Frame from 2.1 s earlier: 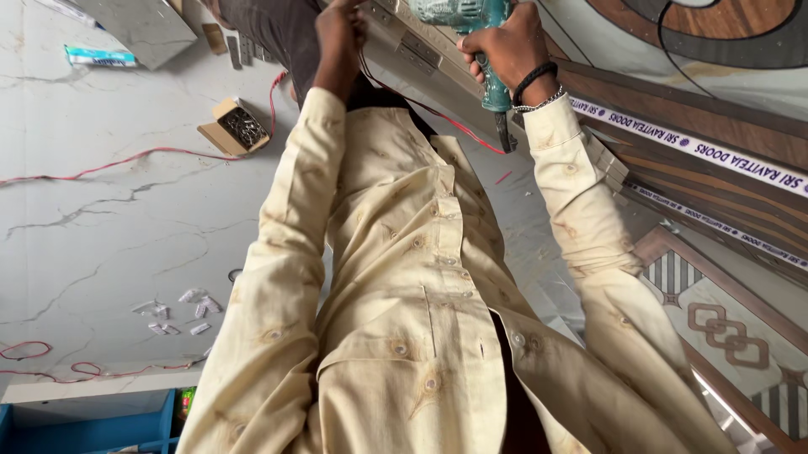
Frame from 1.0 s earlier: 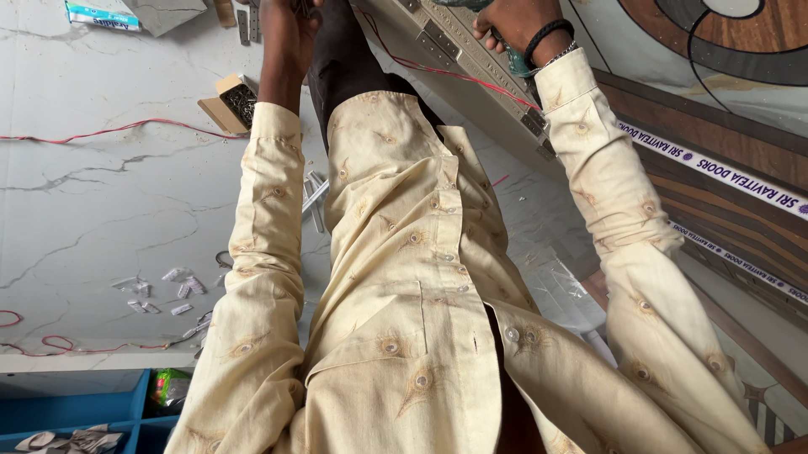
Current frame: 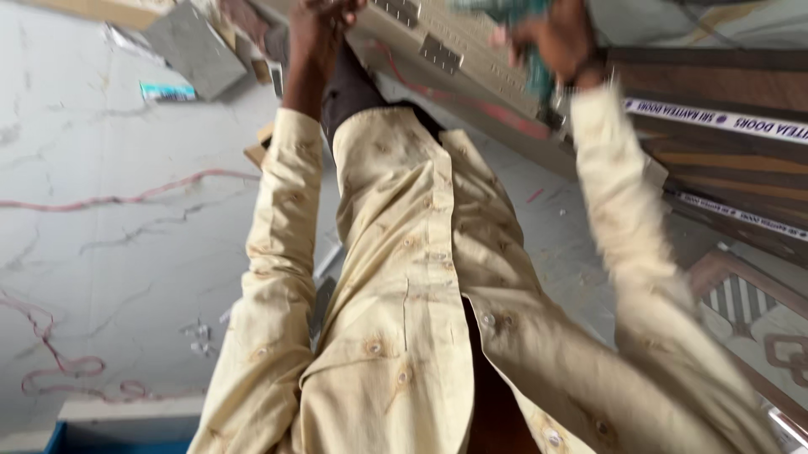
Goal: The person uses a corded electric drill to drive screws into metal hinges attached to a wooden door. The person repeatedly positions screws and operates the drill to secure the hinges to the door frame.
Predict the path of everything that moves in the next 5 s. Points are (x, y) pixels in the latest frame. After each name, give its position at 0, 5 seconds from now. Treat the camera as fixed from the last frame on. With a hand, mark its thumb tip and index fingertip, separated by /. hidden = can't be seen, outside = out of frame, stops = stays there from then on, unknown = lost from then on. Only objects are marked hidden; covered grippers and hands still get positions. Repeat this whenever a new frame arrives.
teal corded electric drill: (508, 13) (528, 117)
right hand: (500, 31)/(497, 35) (512, 152)/(507, 149)

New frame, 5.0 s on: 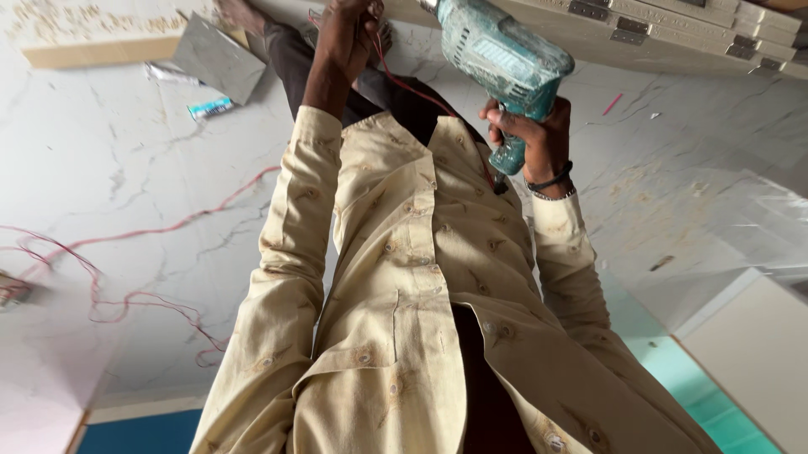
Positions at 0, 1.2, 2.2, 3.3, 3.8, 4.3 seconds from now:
teal corded electric drill: (505, 63) (535, 108) (538, 116) (578, 107) (581, 110) (570, 101)
right hand: (495, 112)/(492, 107) (519, 152)/(513, 150) (530, 169)/(525, 158) (579, 160)/(570, 149) (582, 162)/(572, 152) (581, 154)/(571, 149)

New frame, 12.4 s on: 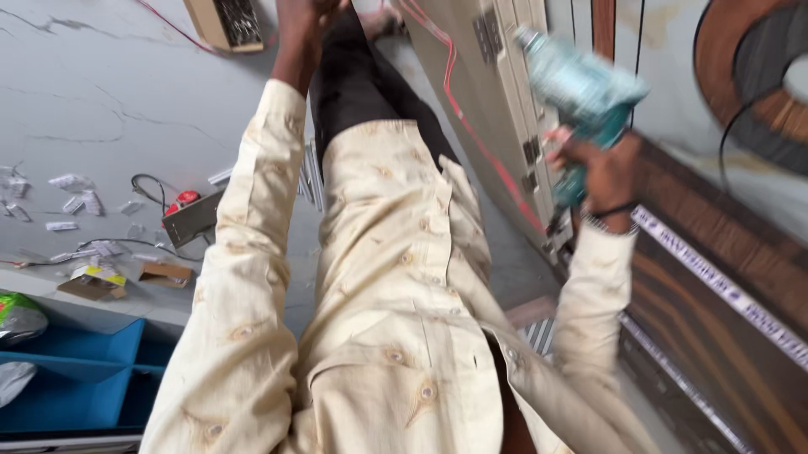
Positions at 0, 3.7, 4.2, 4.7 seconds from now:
teal corded electric drill: (583, 91) (462, 116) (463, 115) (470, 126)
right hand: (561, 133)/(561, 127) (451, 142)/(454, 147) (453, 140)/(456, 145) (465, 155)/(467, 158)

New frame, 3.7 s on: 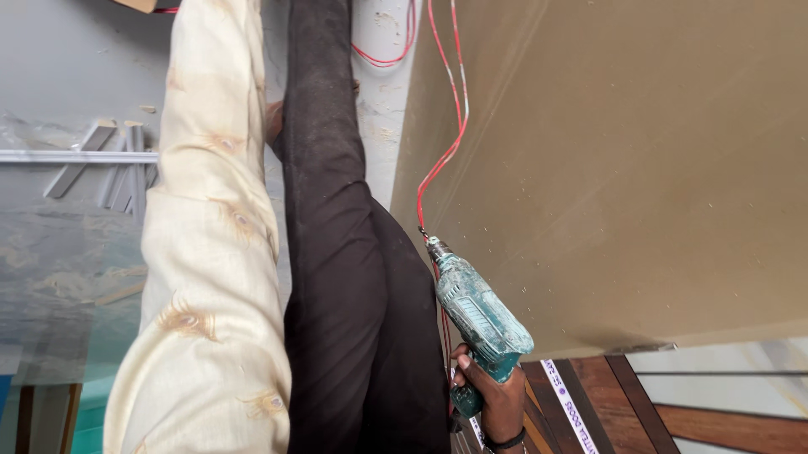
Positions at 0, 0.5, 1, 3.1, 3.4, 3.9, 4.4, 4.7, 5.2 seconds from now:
teal corded electric drill: (482, 315) (482, 311) (487, 330) outside outside outside outside outside outside
handful of metal screws: hidden hidden hidden hidden outside outside outside outside (487, 437)
right hand: (461, 355)/(457, 353) (463, 349)/(459, 347) (470, 372)/(466, 368) outside outside outside outside outside outside

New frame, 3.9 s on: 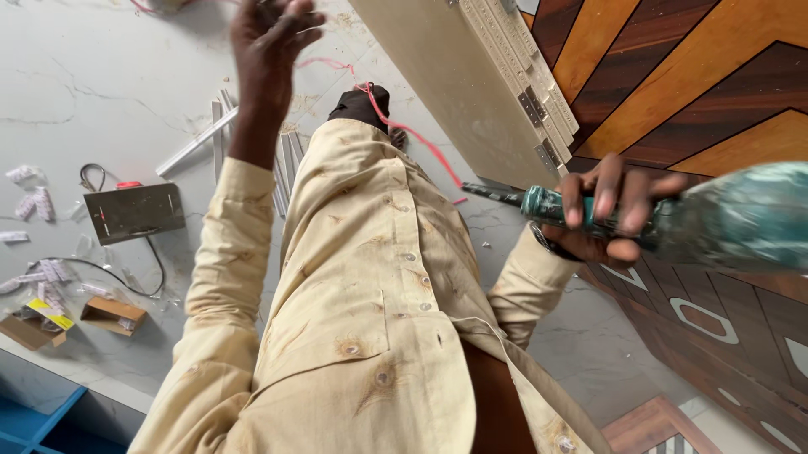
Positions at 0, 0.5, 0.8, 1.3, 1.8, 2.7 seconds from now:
teal corded electric drill: (726, 221) (589, 124) (556, 131) (557, 105) (578, 99) outside
handful of metal screws: (306, 23) outside outside (479, 5) outside outside
left hand: (299, 8)/outside outside outside outside/(497, 2) outside outside
right hand: (632, 253)/(665, 187) (561, 189)/(596, 157) (540, 175)/(564, 151) (537, 145)/(541, 134) (568, 146)/(576, 120) outside/(537, 0)

